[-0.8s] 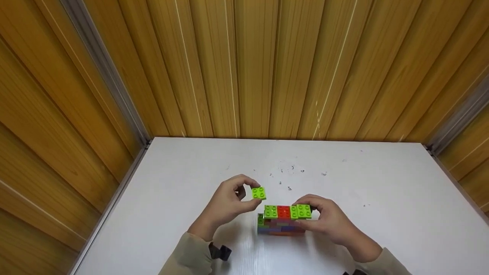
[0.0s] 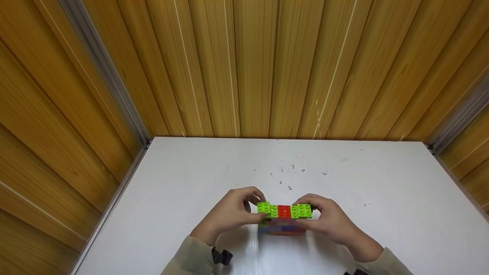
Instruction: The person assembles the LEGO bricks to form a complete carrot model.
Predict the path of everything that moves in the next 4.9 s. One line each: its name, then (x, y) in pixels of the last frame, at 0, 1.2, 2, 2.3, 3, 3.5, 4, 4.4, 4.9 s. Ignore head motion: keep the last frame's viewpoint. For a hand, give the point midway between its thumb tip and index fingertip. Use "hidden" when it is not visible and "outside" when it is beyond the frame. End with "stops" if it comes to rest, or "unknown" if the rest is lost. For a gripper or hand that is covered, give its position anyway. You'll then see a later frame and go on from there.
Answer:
small lime green square LEGO brick: (264, 207) (264, 208) (264, 210) (265, 210) (265, 209) (265, 208) (266, 203) (267, 184) (264, 167)
multicolored LEGO carrot model: (283, 221) (284, 221) (284, 221) (284, 220) (284, 221) (283, 221) (284, 218) (284, 204) (281, 189)
left hand: (270, 213) (273, 211) (270, 212) (271, 210) (273, 207) (267, 225) (265, 225) (267, 212) (265, 196)
right hand: (297, 217) (298, 217) (297, 217) (297, 217) (299, 221) (302, 223) (303, 221) (306, 208) (303, 192)

